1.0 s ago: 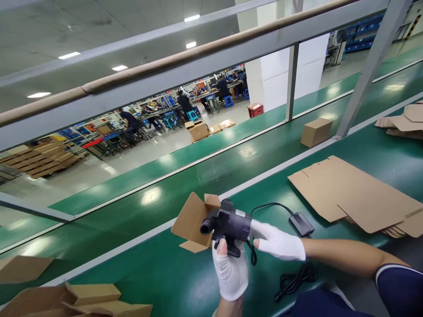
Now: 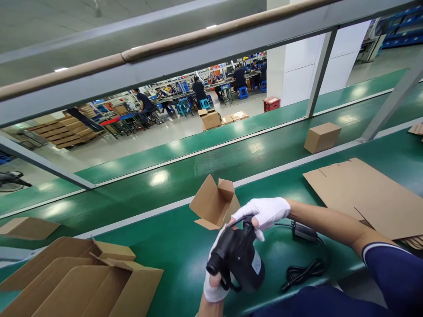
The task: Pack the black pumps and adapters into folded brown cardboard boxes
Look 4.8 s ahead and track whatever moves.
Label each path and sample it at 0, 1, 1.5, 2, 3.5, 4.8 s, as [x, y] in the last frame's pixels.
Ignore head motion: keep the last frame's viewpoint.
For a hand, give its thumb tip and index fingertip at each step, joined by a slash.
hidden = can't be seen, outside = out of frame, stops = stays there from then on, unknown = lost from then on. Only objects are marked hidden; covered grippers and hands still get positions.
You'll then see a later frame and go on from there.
black pump: [238, 257] [214, 209] [216, 204] [216, 204] [216, 204] hidden
black power adapter with cord: [305, 232] [305, 232] [281, 222] [245, 200] [185, 204] [201, 191]
left hand: [217, 261]/[233, 228] [222, 233]/[221, 226] [278, 232]/[280, 212] [238, 204]/[246, 193] [161, 198]/[189, 192] [195, 181]/[197, 182]
right hand: [250, 226]/[227, 227] [216, 213]/[213, 209] [305, 248]/[301, 244] [294, 202]/[284, 203] [216, 195]/[222, 181] [220, 191]/[220, 188]

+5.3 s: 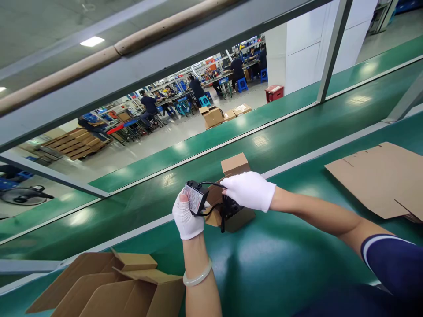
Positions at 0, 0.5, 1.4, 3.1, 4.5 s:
black power adapter with cord: [195, 198] [188, 204] [237, 195] [242, 213] hidden
small brown cardboard box: [233, 211] [233, 211] [236, 206] hidden [257, 212]
left hand: [183, 194]/[194, 192] [175, 202]/[188, 199] [234, 186]/[234, 193] unknown
right hand: [224, 190]/[226, 188] [218, 195]/[218, 192] [249, 211]/[243, 206] [245, 212]/[245, 205] [263, 190]/[255, 196]

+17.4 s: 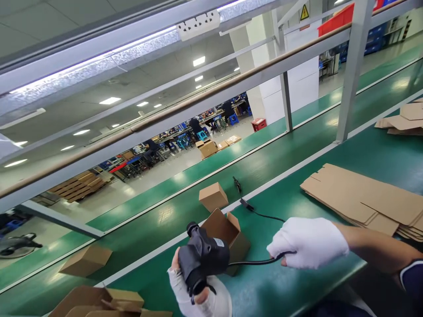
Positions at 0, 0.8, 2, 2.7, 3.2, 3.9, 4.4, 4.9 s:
black pump: [202, 258] [225, 280] [224, 240] [224, 240] [224, 240] hidden hidden hidden
black power adapter with cord: hidden hidden [264, 241] [245, 269] [161, 288] [177, 270] [178, 265] [208, 220]
left hand: [197, 276]/[178, 250] [204, 288]/[208, 254] [284, 270]/[277, 266] [221, 271]/[249, 251] [156, 303]/[172, 272] [176, 275]/[179, 261] [178, 266]/[181, 254] [205, 226]/[206, 207]
right hand: [284, 261]/[277, 265] [229, 259]/[214, 253] [243, 209]/[249, 206] [250, 191]/[251, 191] unknown

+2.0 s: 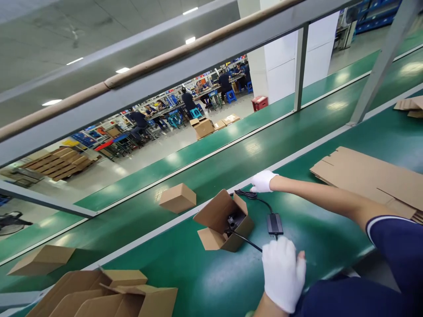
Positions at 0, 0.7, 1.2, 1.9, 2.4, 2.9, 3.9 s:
black power adapter with cord: [275, 225] [275, 265] [171, 283] [184, 255] [185, 250] [215, 203] [216, 217]
small brown cardboard box: [225, 224] [225, 224] [225, 224] [225, 224] [225, 224] [225, 224] [213, 215]
left hand: [298, 254]/[289, 249] [247, 267]/[277, 242] [167, 302]/[182, 262] [183, 259]/[185, 245] [185, 252]/[187, 239] [213, 210]/[212, 190] [211, 212]/[212, 205]
right hand: [251, 193]/[256, 189] [272, 174]/[270, 174] unknown

